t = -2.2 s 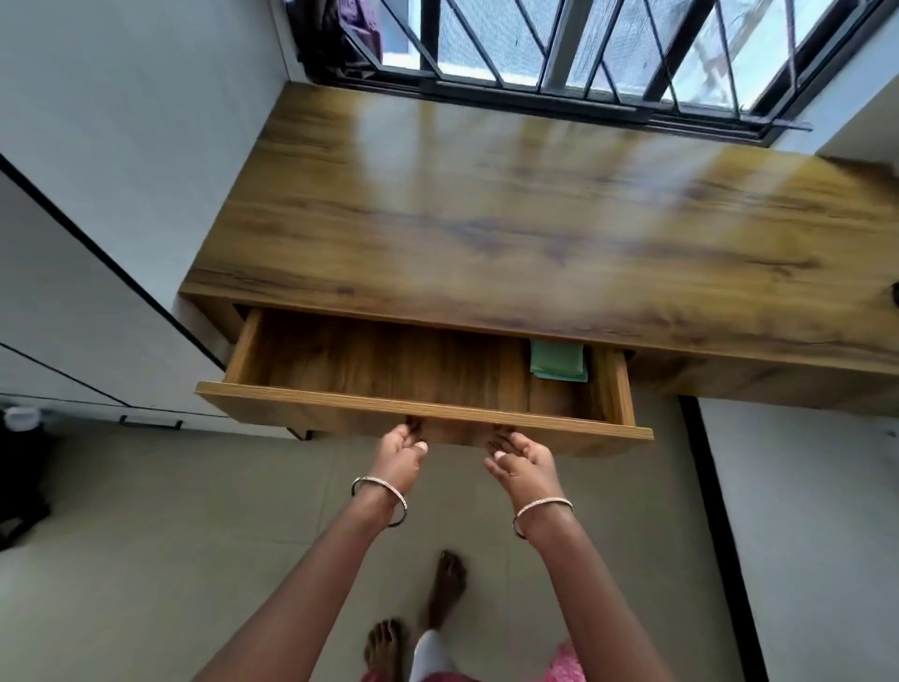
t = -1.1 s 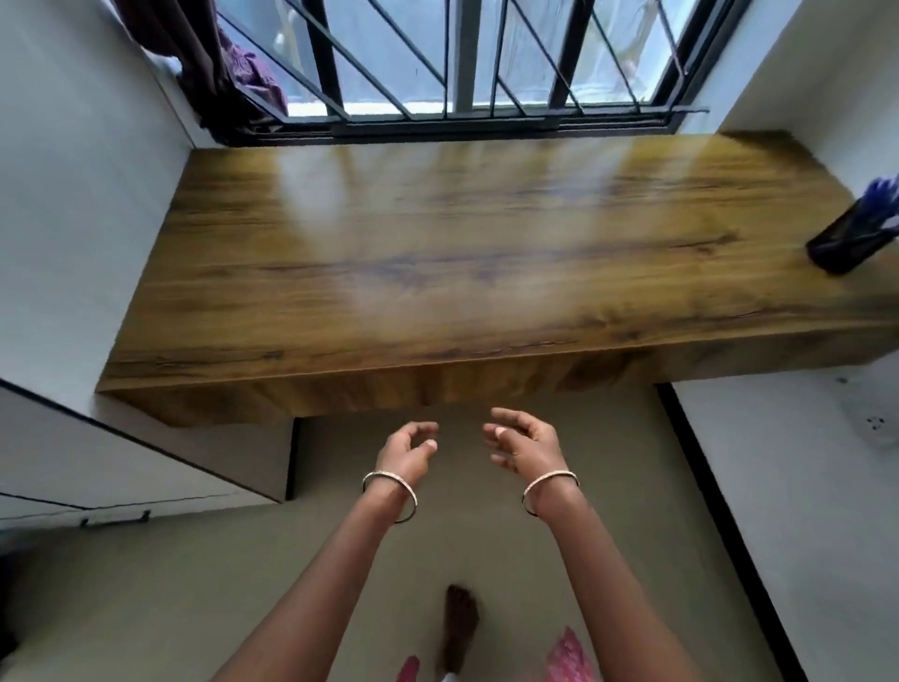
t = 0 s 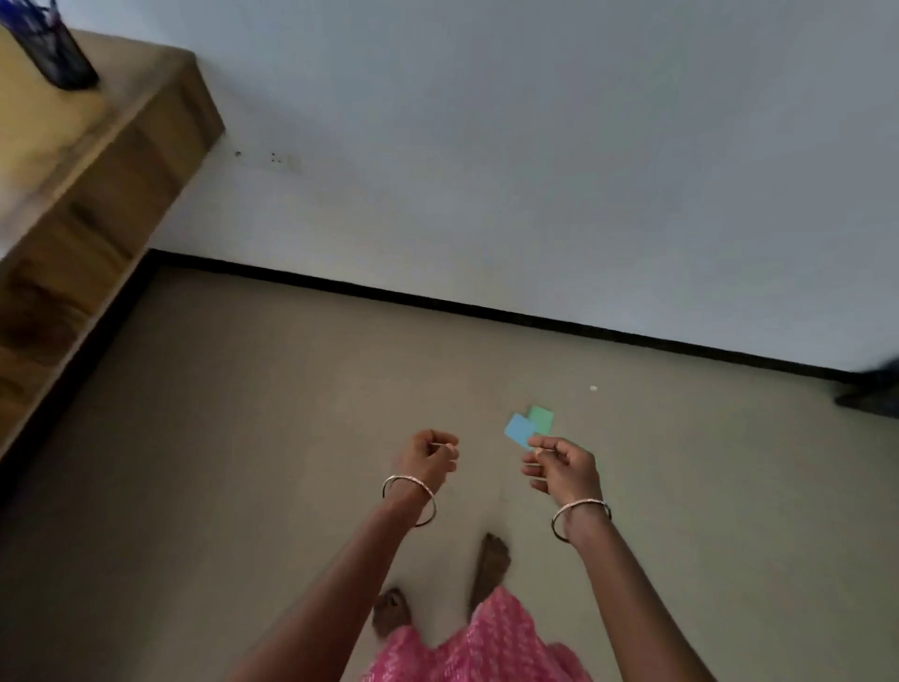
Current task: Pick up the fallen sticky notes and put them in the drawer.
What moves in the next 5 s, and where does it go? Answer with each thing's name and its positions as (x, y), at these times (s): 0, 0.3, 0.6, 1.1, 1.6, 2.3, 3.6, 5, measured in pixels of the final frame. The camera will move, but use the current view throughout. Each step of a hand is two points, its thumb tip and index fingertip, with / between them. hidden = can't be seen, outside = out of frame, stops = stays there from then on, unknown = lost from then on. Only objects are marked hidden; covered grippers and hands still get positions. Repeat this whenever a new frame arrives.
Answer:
blue sticky note pad: (520, 430) (520, 430) (520, 430) (520, 430) (523, 428) (518, 432) (387, 386) outside
green sticky note pad: (541, 419) (541, 419) (541, 419) (541, 419) (541, 417) (542, 420) (486, 333) outside
left hand: (444, 457)/(454, 449) (523, 438)/(537, 433) (545, 412)/(556, 406) (524, 414)/(517, 416) (527, 430)/(506, 419) (521, 433)/(508, 429) (361, 405)/(361, 406) outside
right hand: (537, 455)/(526, 446) (626, 453)/(617, 444) (635, 435)/(626, 427) (574, 435)/(569, 432) (539, 422)/(551, 429) (537, 424)/(550, 425) (496, 335)/(492, 330) outside

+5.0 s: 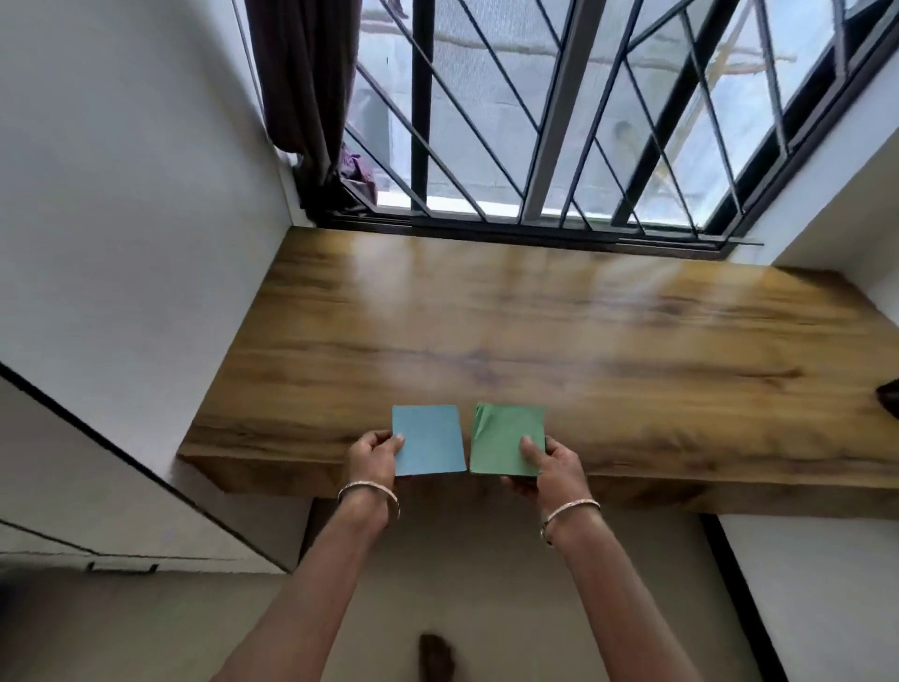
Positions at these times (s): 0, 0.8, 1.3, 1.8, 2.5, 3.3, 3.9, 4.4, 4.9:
wooden desk drawer: (435, 487) (435, 487) (435, 487) (425, 490) (432, 553) (435, 579) stops
blue sticky note pad: (428, 439) (425, 404) (425, 404) (425, 404) (425, 404) (425, 404) (431, 402) (464, 433) (532, 546)
green sticky note pad: (507, 439) (486, 402) (488, 402) (488, 402) (488, 402) (488, 402) (485, 399) (559, 436) (584, 555)
left hand: (402, 442)/(402, 440) (393, 405)/(382, 419) (378, 508)/(396, 516) (356, 497)/(389, 500) (375, 676)/outside (425, 410)/(396, 414) (448, 412)/(391, 396) (456, 437)/(444, 421) (513, 537)/(508, 529)
right hand: (522, 443)/(516, 440) (497, 394)/(531, 398) (476, 533)/(468, 539) (465, 512)/(468, 502) (473, 664)/(466, 653) (521, 437)/(522, 442) (472, 410)/(520, 392) (581, 443)/(573, 435) (603, 557)/(596, 550)

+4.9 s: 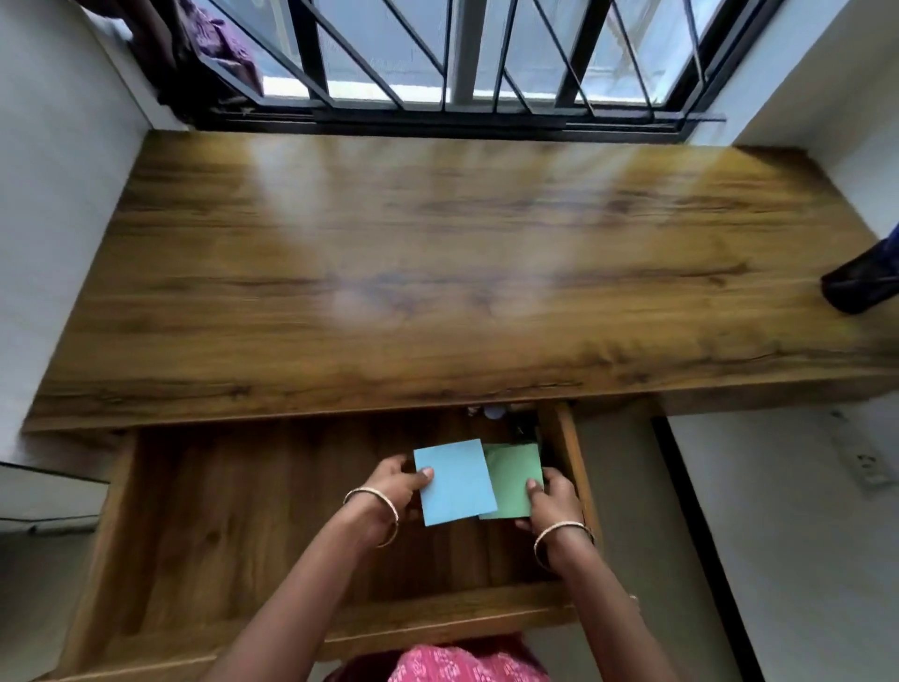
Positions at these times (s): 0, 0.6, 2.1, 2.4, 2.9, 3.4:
wooden desk drawer: (330, 534) (330, 534) (330, 534) (330, 534) (353, 511) (363, 448)
blue sticky note pad: (455, 481) (500, 480) (510, 485) (510, 485) (510, 485) hidden
green sticky note pad: (513, 480) (535, 476) hidden hidden hidden hidden
left hand: (434, 474)/(432, 465) (486, 471)/(476, 469) (409, 528)/(410, 536) (348, 616)/(352, 643) (301, 665)/(307, 633) (332, 528)/(321, 493)
right hand: (530, 481)/(526, 473) (531, 497)/(543, 477) (498, 551)/(488, 544) (445, 668)/(430, 673) (427, 654)/(429, 653) (421, 506)/(447, 478)

